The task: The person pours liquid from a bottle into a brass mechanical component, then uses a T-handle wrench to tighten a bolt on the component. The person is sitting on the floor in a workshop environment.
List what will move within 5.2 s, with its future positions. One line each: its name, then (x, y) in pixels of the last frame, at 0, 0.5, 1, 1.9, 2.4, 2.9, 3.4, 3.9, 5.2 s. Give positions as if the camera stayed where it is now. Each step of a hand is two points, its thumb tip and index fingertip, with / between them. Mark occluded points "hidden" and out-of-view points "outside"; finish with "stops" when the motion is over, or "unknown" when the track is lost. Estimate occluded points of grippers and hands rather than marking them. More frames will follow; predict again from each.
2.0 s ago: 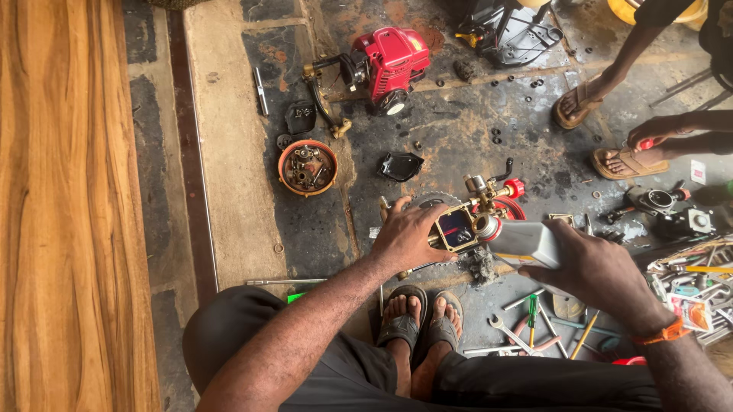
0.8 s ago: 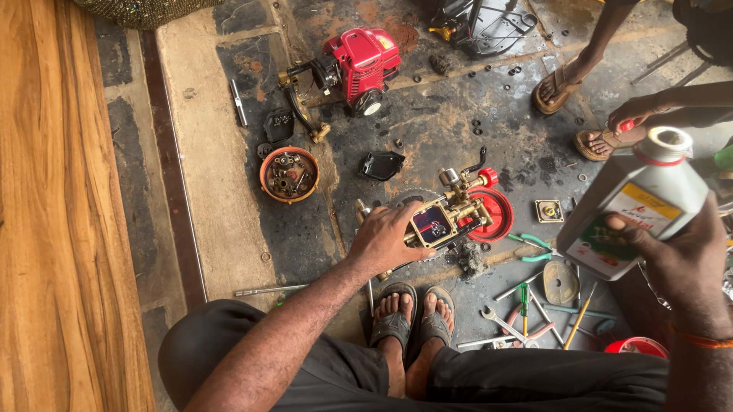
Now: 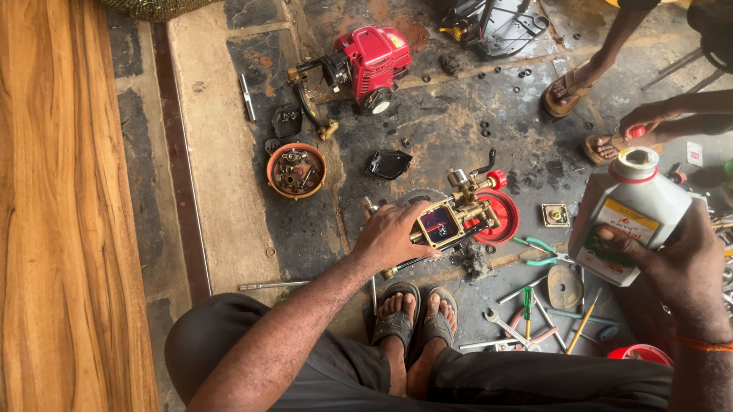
grey plastic oil bottle: (628, 220) (617, 223) (605, 228) (574, 234) (524, 226) (513, 224) stops
right hand: (607, 238)/(663, 215) (599, 244)/(641, 211) (585, 249)/(635, 200) (568, 259)/(598, 217) (525, 253)/(548, 209) (515, 246)/(516, 195) (513, 246)/(515, 194) (512, 245)/(517, 199) (509, 246)/(516, 201)

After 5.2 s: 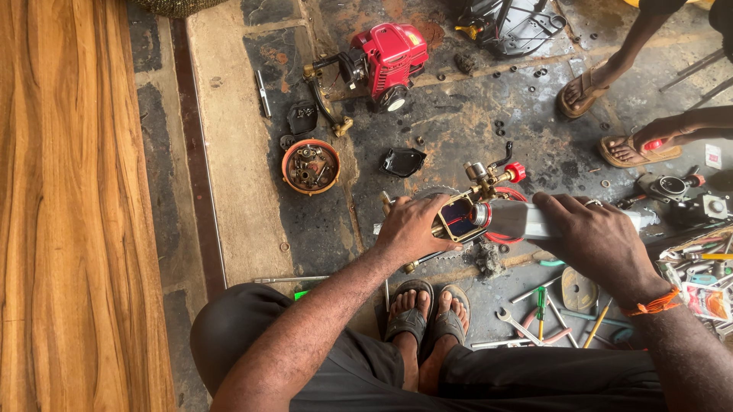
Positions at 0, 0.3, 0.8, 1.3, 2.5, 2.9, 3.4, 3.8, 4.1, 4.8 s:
grey plastic oil bottle: (529, 221) (529, 220) (531, 224) (690, 153) outside (659, 106) stops
square brass cover with yellow cap: hidden hidden hidden (574, 212) (574, 212) (574, 212) (576, 204) (583, 192) (559, 197) (491, 208)
left hand: (461, 252)/(447, 200) (460, 252)/(447, 200) (458, 251)/(443, 196) (453, 248)/(438, 195) (449, 246)/(441, 194) (444, 253)/(434, 197) (447, 255)/(437, 198) (445, 250)/(437, 196) (447, 249)/(437, 197) (456, 248)/(433, 198)
right hand: (530, 243)/(538, 198) (527, 243)/(537, 199) (529, 255)/(549, 211) (696, 172)/(714, 142) outside (591, 226)/(603, 224) (552, 213)/(577, 197) (592, 190)/(569, 181) (572, 190)/(552, 191) (514, 209)/(508, 217)

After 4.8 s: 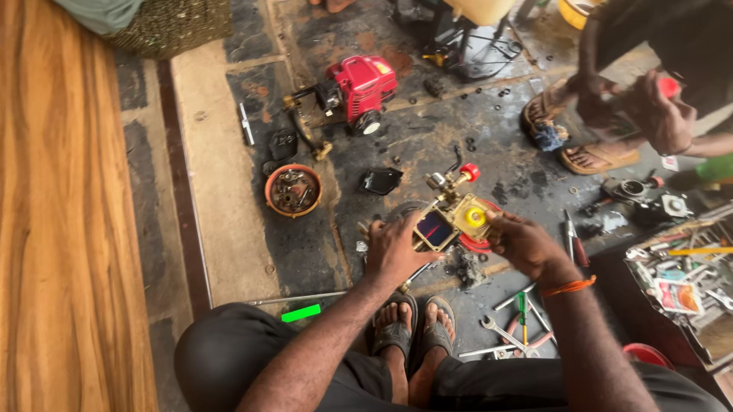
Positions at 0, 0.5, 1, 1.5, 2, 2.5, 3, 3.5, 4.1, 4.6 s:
square brass cover with yellow cap: (473, 216) (437, 228) stops
right hand: (494, 217)/(490, 224) (451, 221)/(455, 233) (429, 250)/(459, 217) (426, 250)/(458, 224) (502, 231)/(493, 230) (479, 228)/(472, 226) (466, 232)/(462, 223) (459, 233)/(459, 226) (452, 233)/(464, 219) (449, 229)/(463, 229)

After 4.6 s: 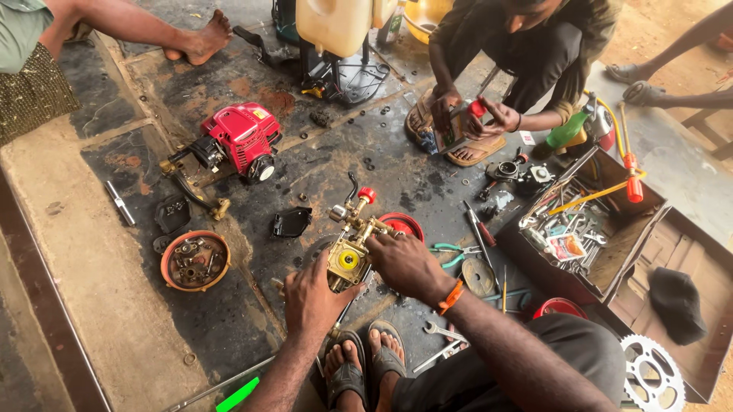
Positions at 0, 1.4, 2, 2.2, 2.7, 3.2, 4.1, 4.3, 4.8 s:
left hand: (365, 286)/(321, 248) (343, 284)/(324, 249) (345, 287)/(327, 250) (347, 287)/(328, 249) (333, 284)/(332, 252) (328, 279)/(329, 248) (330, 278)/(330, 248) stops
right hand: (363, 256)/(376, 252) (363, 254)/(378, 249) (377, 247)/(376, 240) (365, 251)/(377, 248) (366, 250)/(377, 244) (367, 252)/(380, 246) (413, 243)/(403, 241) (381, 242)/(387, 253) (341, 259)/(340, 253)

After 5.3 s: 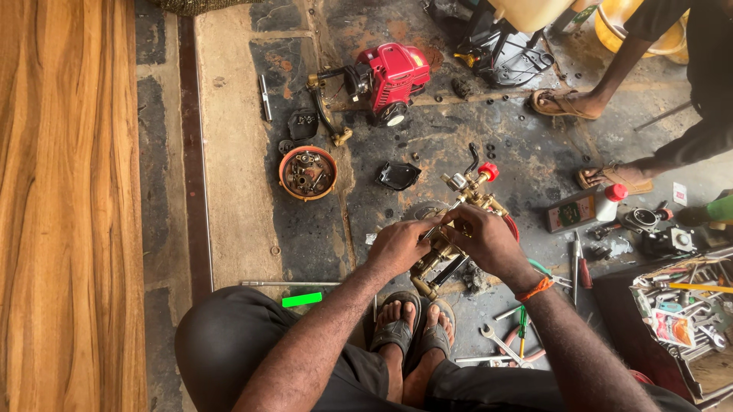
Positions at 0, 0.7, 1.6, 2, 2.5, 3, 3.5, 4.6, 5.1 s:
left hand: (429, 247)/(440, 220) (427, 246)/(437, 221) (428, 245)/(436, 219) (426, 245)/(433, 227) (426, 246)/(433, 227) (429, 243)/(441, 212) (424, 243)/(435, 213) (443, 264)/(435, 212) (442, 261)/(432, 215)
right hand: (446, 233)/(445, 221) (436, 237)/(448, 224) (437, 236)/(446, 220) (437, 233)/(445, 228) (436, 234)/(441, 226) (482, 242)/(488, 254) (473, 251)/(475, 245) (460, 260)/(472, 250) (460, 254)/(467, 248)

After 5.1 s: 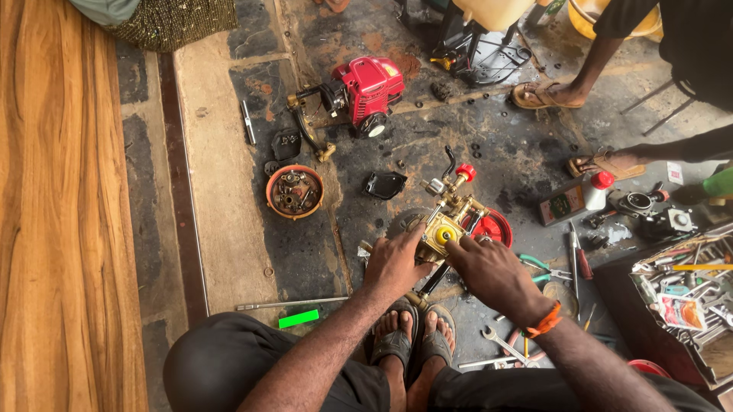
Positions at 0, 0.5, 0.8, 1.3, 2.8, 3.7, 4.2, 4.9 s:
left hand: (432, 270)/(419, 224) (431, 271)/(419, 223) (431, 269)/(416, 222) (427, 266)/(415, 219) (432, 269)/(418, 223) (454, 271)/(420, 227) (451, 266)/(416, 225) (452, 265)/(416, 225)
right hand: (448, 262)/(455, 254) (448, 262)/(462, 258) (454, 254)/(450, 245) (441, 263)/(447, 240) (502, 222)/(495, 218) (433, 220)/(440, 214) (435, 220)/(443, 214) (426, 209)/(451, 227)

